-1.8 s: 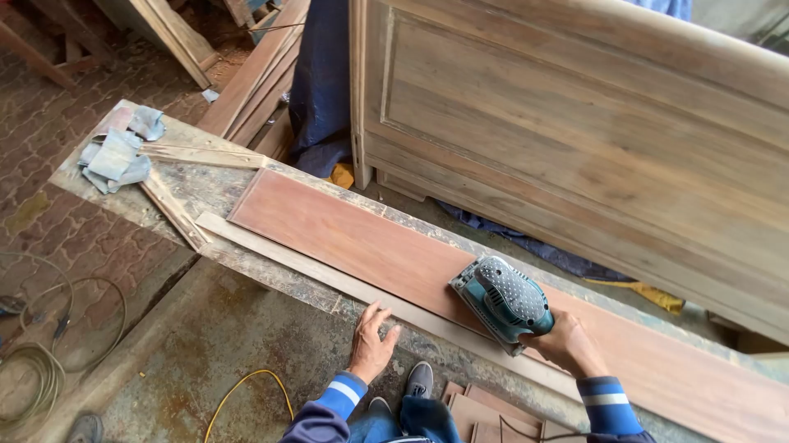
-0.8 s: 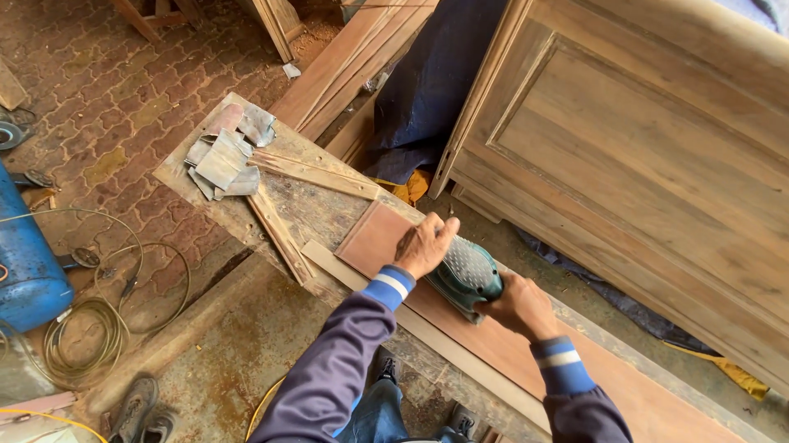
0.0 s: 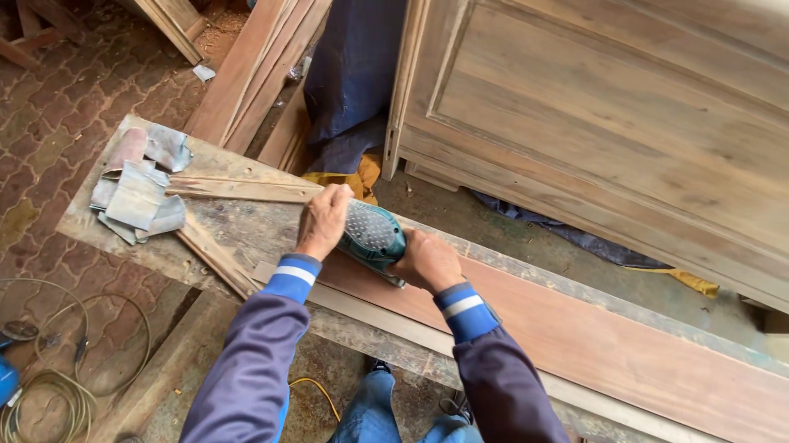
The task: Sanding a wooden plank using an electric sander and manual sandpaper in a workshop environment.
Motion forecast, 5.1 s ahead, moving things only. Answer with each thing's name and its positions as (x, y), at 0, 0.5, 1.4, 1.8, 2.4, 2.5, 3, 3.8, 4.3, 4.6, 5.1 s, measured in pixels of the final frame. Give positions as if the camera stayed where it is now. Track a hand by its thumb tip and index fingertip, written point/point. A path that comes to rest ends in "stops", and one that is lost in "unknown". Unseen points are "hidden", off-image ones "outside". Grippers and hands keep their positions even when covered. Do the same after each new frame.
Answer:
teal and grey electric sander: (369, 236) (573, 312) (761, 415) (614, 362) (379, 279) (351, 268) (374, 292) (722, 419) outside (777, 392) (737, 366)
left hand: (344, 185)/(347, 196) (563, 259)/(552, 264) (770, 378)/(750, 374) (608, 326)/(596, 322) (345, 239)/(347, 235) (314, 228)/(317, 225) (346, 251)/(348, 252) (752, 409)/(708, 368) outside outside/(760, 340) (736, 341)/(712, 313)
right hand: (388, 266)/(398, 241) (585, 350)/(595, 326) outside/(770, 427) (627, 393)/(633, 365) (397, 309)/(409, 285) (368, 300)/(382, 277) (391, 328)/(403, 297) outside/(733, 434) outside (784, 430)/outside (750, 403)/(760, 384)

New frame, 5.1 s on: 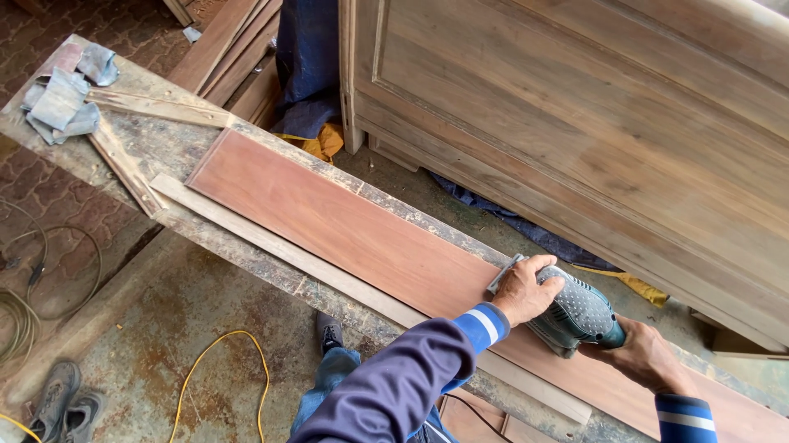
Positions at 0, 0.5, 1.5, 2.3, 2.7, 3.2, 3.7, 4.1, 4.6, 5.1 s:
teal and grey electric sander: (571, 311) (522, 285) (397, 233) (280, 171) (229, 142) (201, 139) (374, 235) (518, 319) (545, 342) (465, 302)
left hand: (562, 280)/(553, 258) (503, 250)/(497, 235) (371, 202)/(373, 189) (250, 142)/(257, 131) (195, 114)/(204, 108) (165, 110)/(176, 105) (355, 202)/(360, 193) (497, 289)/(498, 271) (526, 312)/(522, 296) (446, 259)/(446, 258)
right hand: (579, 348)/(598, 336) (536, 318)/(550, 303) (414, 263)/(426, 243) (297, 198)/(314, 181) (245, 169)/(261, 154) (216, 165)/(238, 151) (387, 268)/(400, 243) (529, 358)/(548, 346) (556, 382)/(573, 366) (478, 337)/(493, 323)

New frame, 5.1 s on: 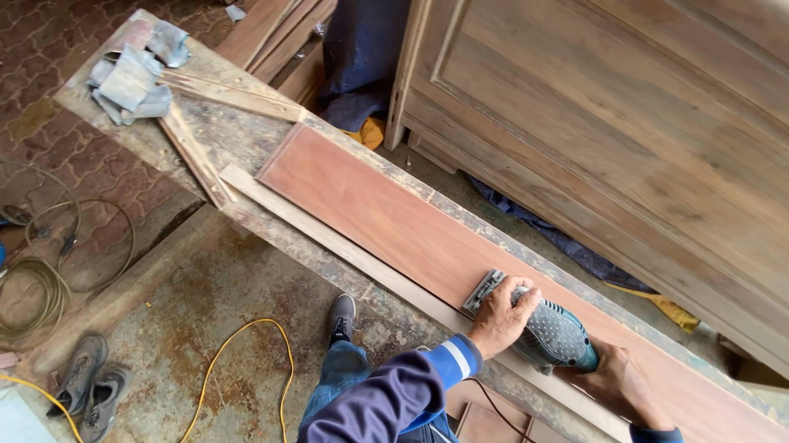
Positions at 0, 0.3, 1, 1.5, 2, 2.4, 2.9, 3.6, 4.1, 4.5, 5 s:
teal and grey electric sander: (546, 333) (490, 295) (368, 211) (290, 174) (275, 179) (404, 258) (597, 379) (635, 403) (576, 368) (507, 305) (396, 227)
left hand: (538, 290)/(530, 286) (474, 247)/(474, 251) (333, 160)/(346, 178) (250, 125)/(275, 136) (237, 130)/(259, 141) (380, 210)/(389, 217) (588, 340)/(582, 328) (628, 369)/(619, 350) (564, 326)/(557, 313) (481, 276)/(476, 266) (364, 210)/(360, 195)
right hand: (555, 370)/(568, 356) (501, 329)/(514, 314) (379, 245)/(394, 222) (303, 205)/(323, 188) (289, 213)/(308, 194) (411, 295)/(426, 270) (605, 413)/(620, 402) (645, 441)/(658, 425) (587, 403)/(598, 383) (521, 340)/(535, 322) (412, 259)/(424, 247)

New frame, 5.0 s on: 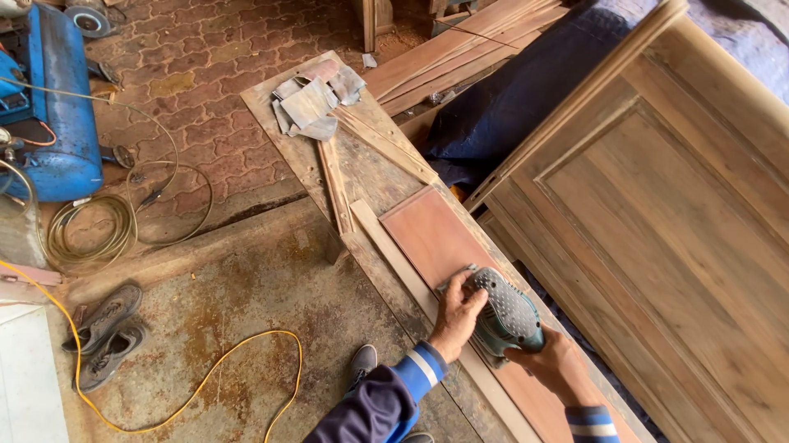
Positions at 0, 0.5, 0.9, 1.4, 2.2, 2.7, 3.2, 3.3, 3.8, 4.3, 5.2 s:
teal and grey electric sander: (503, 315) (423, 219) (402, 201) (440, 196) (448, 212) (452, 203) (399, 211) (401, 215) (500, 272) (609, 382) outside
left hand: (484, 290)/(476, 271) (400, 192)/(399, 192) (380, 171)/(378, 174) (426, 166)/(423, 163) (434, 175)/(439, 178) (438, 165)/(440, 169) (376, 172)/(386, 179) (378, 176)/(388, 181) (497, 235)/(488, 228) (616, 343)/(596, 326) outside
right hand: (509, 352)/(520, 343) (425, 253)/(442, 248) (404, 229)/(420, 224) (441, 229)/(454, 228) (447, 241)/(462, 240) (452, 233)/(467, 231) (403, 242)/(420, 231) (405, 246)/(424, 234) (500, 304)/(514, 300) (608, 419)/(620, 420) outside

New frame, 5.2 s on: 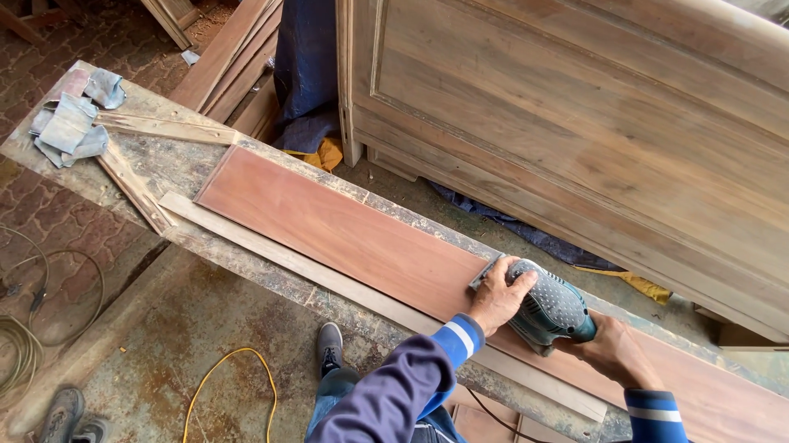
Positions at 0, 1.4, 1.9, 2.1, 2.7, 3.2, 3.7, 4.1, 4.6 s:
teal and grey electric sander: (545, 306) (468, 307) (504, 331) (497, 329) (577, 348) (671, 365) (713, 382) (653, 341) (548, 296)
left hand: (536, 274)/(522, 262) (446, 283)/(446, 275) (484, 313)/(483, 290) (476, 310)/(474, 287) (567, 329)/(554, 305) (671, 344)/(652, 316) (720, 358)/(698, 328) (648, 314)/(633, 289) (531, 271)/(523, 252)
right hand: (558, 345)/(574, 339) (485, 347)/(496, 318) (523, 373)/(530, 332) (517, 368)/(526, 337) (596, 390)/(605, 361) (679, 409)/(689, 387) (718, 427)/(734, 420) (662, 381)/(674, 367) (566, 337)/(575, 316)

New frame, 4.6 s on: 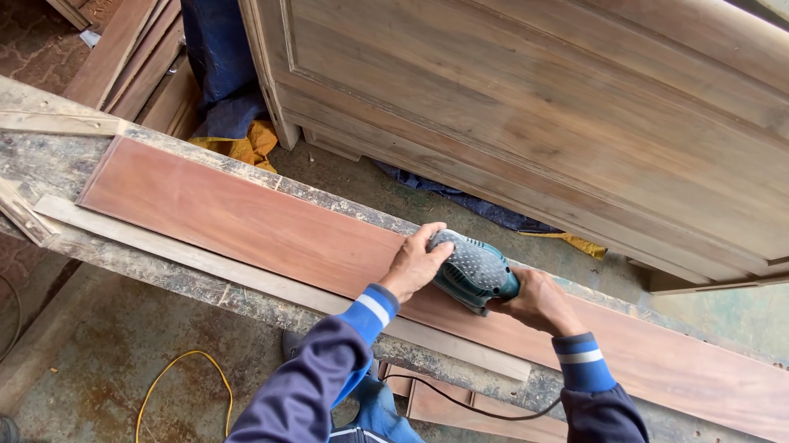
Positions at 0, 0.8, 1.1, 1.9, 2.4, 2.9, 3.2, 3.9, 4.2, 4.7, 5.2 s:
teal and grey electric sander: (471, 269) (562, 341) (577, 360) (460, 317) (391, 292) (336, 276) (294, 259) (138, 212) (87, 193) (71, 178) (179, 188)
left hand: (451, 246)/(446, 227) (548, 354)/(527, 302) (565, 376)/(542, 319) (433, 323)/(428, 281) (362, 292)/(358, 258) (302, 270)/(308, 238) (254, 248)/(259, 224) (60, 171)/(106, 180) outside/(55, 163) outside/(41, 148) (108, 133)/(155, 152)
right hand: (489, 307)/(499, 285) (582, 385)/(587, 354) (598, 406)/(604, 375) (483, 354)/(491, 325) (412, 330)/(423, 302) (359, 312)/(370, 285) (316, 293)/(328, 267) (162, 247)/(187, 222) (114, 228)/(140, 205) (95, 215)/(120, 191) (201, 224)/(225, 207)

